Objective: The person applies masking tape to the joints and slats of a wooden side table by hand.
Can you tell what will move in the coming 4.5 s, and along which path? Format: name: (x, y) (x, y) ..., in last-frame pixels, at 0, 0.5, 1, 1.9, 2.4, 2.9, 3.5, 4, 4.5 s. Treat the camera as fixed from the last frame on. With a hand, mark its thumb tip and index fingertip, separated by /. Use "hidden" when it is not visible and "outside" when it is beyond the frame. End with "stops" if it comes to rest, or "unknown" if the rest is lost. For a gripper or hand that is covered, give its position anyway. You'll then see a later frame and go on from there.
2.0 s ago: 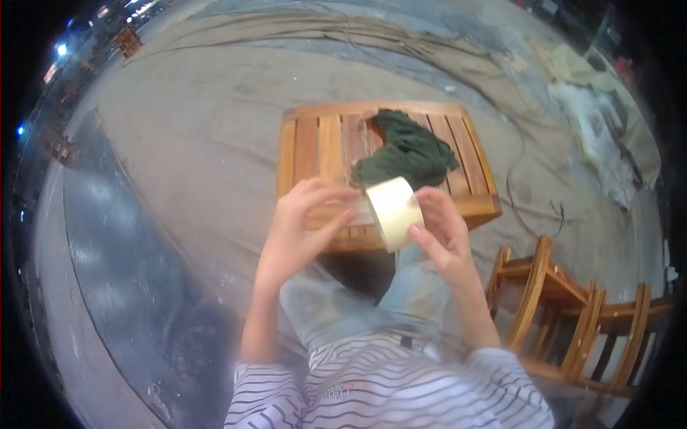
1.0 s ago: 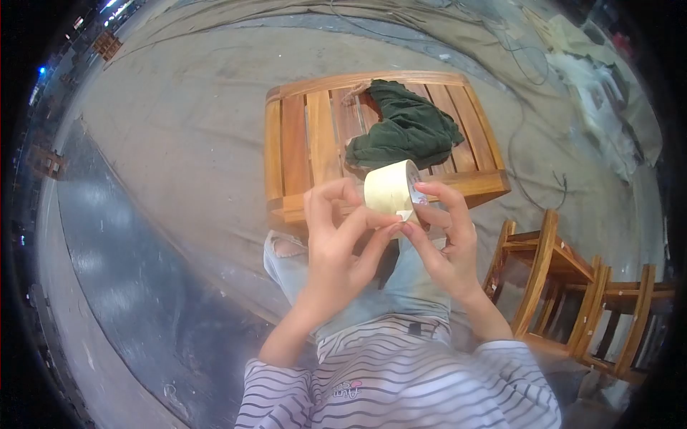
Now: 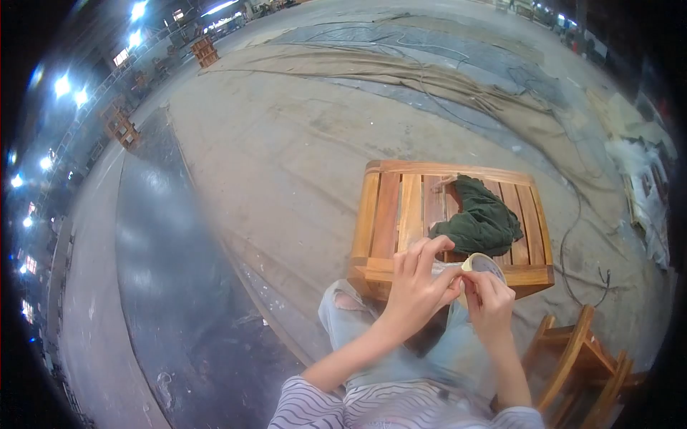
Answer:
roll of masking tape: (482, 273) (488, 271) (479, 277) (515, 285) (511, 307) (473, 306) (472, 308) (483, 298) (491, 294)
left hand: (455, 284)/(456, 273) (463, 279)/(458, 269) (451, 286)/(449, 283) (389, 196)/(371, 168) (419, 168)/(400, 145) (478, 318)/(480, 297) (469, 315)/(472, 309) (477, 310)/(481, 297) (479, 304)/(481, 293)
right hand: (468, 282)/(469, 277) (466, 282)/(468, 275) (459, 290)/(457, 287) (524, 286)/(526, 282) (527, 300)/(526, 298) (478, 325)/(491, 295) (476, 324)/(487, 300) (486, 310)/(487, 302) (485, 304)/(489, 298)

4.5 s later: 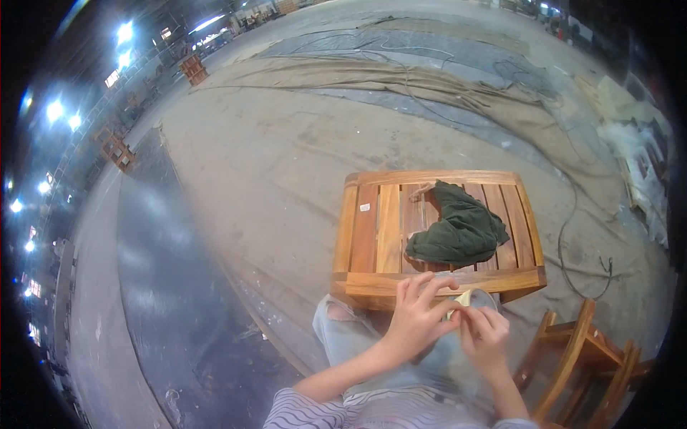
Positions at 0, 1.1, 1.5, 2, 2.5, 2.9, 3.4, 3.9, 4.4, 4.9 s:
roll of masking tape: (469, 306) (475, 293) (487, 298) (525, 298) (566, 326) (575, 308) (553, 318) (504, 329) (480, 330) (474, 334)
dark green cloth: (458, 228) (458, 228) (458, 228) (458, 228) (469, 214) (519, 272) (467, 206) hidden hidden hidden
small piece of masking tape: hidden hidden (351, 186) (358, 181) (363, 177) stops
left hand: (456, 317)/(456, 305) (444, 307)/(441, 296) (350, 189)/(344, 188) (362, 179)/(342, 167) (491, 231)/(494, 215) (531, 305)/(532, 290) (506, 218)/(496, 203) (421, 293)/(418, 285) (401, 287)/(398, 279) (423, 267)/(417, 258)
right hand: (463, 315)/(467, 310) (460, 307)/(458, 300) (479, 307)/(479, 303) (522, 306)/(525, 301) (570, 327)/(571, 325) (585, 309)/(584, 307) (569, 313)/(568, 311) (517, 321)/(516, 321) (493, 323)/(492, 322) (487, 326)/(488, 325)

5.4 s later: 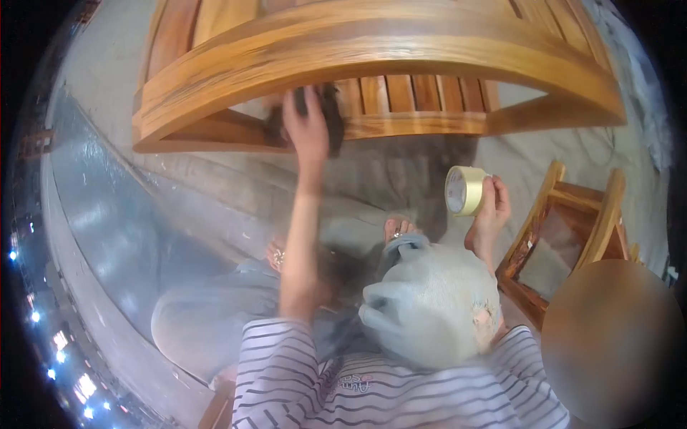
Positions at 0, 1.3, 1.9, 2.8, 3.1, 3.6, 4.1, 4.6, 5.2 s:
roll of masking tape: (466, 191) (542, 229) (540, 224) hidden hidden (473, 124) (399, 174) outside outside
dark green cloth: (311, 118) (536, 128) (559, 129) (388, 174) stops
slatted wooden side table: (376, 54) (376, 54) (376, 54) (373, 35) (365, 26) outside outside outside outside
left hand: (316, 86)/(306, 78) (556, 133)/(548, 104) (548, 152)/(571, 145) (148, 145)/(133, 131) (112, 28)/(168, 12) unknown
right hand: (489, 179)/(486, 176) (566, 230)/(563, 224) (562, 229)/(560, 223) (581, 110)/(585, 105) (597, 47)/(596, 46) (500, 108)/(495, 105) (410, 165)/(408, 154) outside outside

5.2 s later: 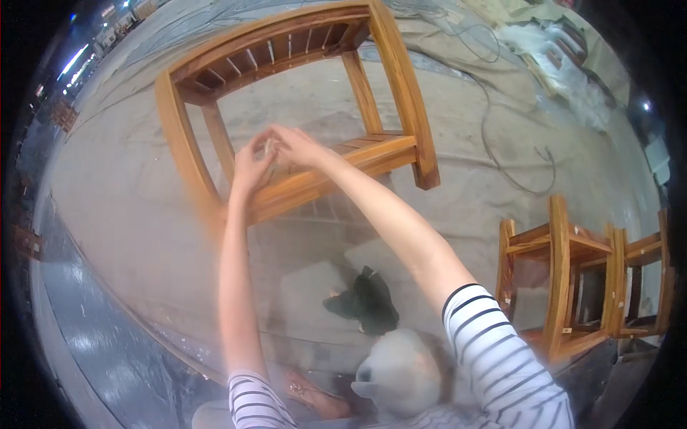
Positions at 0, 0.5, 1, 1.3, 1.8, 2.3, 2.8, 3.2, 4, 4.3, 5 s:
roll of masking tape: (275, 154) (272, 156) (283, 161) (283, 162) (282, 163) (287, 166) (283, 164) stops
left hand: (275, 149)/(266, 133) (268, 151)/(265, 146) (272, 154)/(268, 150) (273, 154)/(269, 149) (275, 148)/(264, 147) (271, 147)/(269, 149) (276, 147)/(275, 146) (279, 144)/(269, 145) (275, 156)/(267, 154) (276, 159)/(266, 151) (269, 155)/(268, 143)
right hand: (273, 146)/(267, 135) (275, 153)/(267, 138) (278, 148)/(276, 144) (277, 151)/(279, 148) (280, 149)/(279, 146) (279, 149)/(277, 148) (282, 151)/(280, 147) (279, 142)/(279, 139) (276, 151)/(278, 148) (272, 155)/(275, 150) (274, 148)/(272, 146)

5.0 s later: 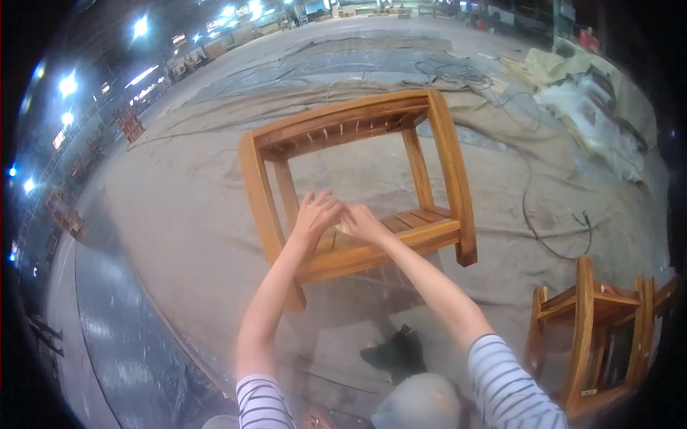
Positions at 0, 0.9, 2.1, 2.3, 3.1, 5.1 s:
roll of masking tape: (345, 225) (347, 231) (521, 227) hidden hidden (325, 326)
slatted wooden side table: (359, 191) (359, 191) (381, 251) (378, 250) (337, 267) (228, 265)
left hand: (336, 217)/(337, 207) (349, 265)/(341, 260) (372, 339)/(371, 329) (377, 344)/(375, 338) (330, 276)/(249, 228) (113, 213)/(107, 210)
right hand: (341, 212)/(339, 210) (341, 218)/(343, 216) (521, 223)/(519, 221) (503, 226)/(495, 223) (337, 236)/(326, 230) (339, 315)/(331, 295)

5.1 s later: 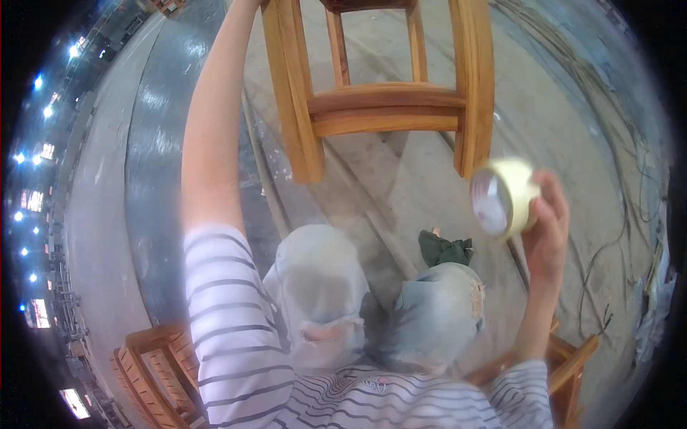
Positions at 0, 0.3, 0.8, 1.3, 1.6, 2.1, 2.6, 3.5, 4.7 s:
roll of masking tape: (505, 198) (447, 37) (389, 50) (417, 83) (444, 103) (463, 202) (448, 248) (430, 272) (443, 232)
left hand: outside outside (374, 26)/outside (410, 92)/(419, 81) (424, 139)/(438, 124) (441, 217)/(465, 195) (438, 223)/(450, 209) (428, 249)/(437, 238) (430, 213)/(435, 198)
right hand: (535, 202)/(530, 177) (469, 39)/(470, 16) (396, 56)/(411, 15) (430, 115)/(445, 66) (463, 138)/(465, 119) (478, 213)/(481, 206) (459, 229)/(457, 222) (442, 256)/(441, 248) (453, 217)/(457, 216)

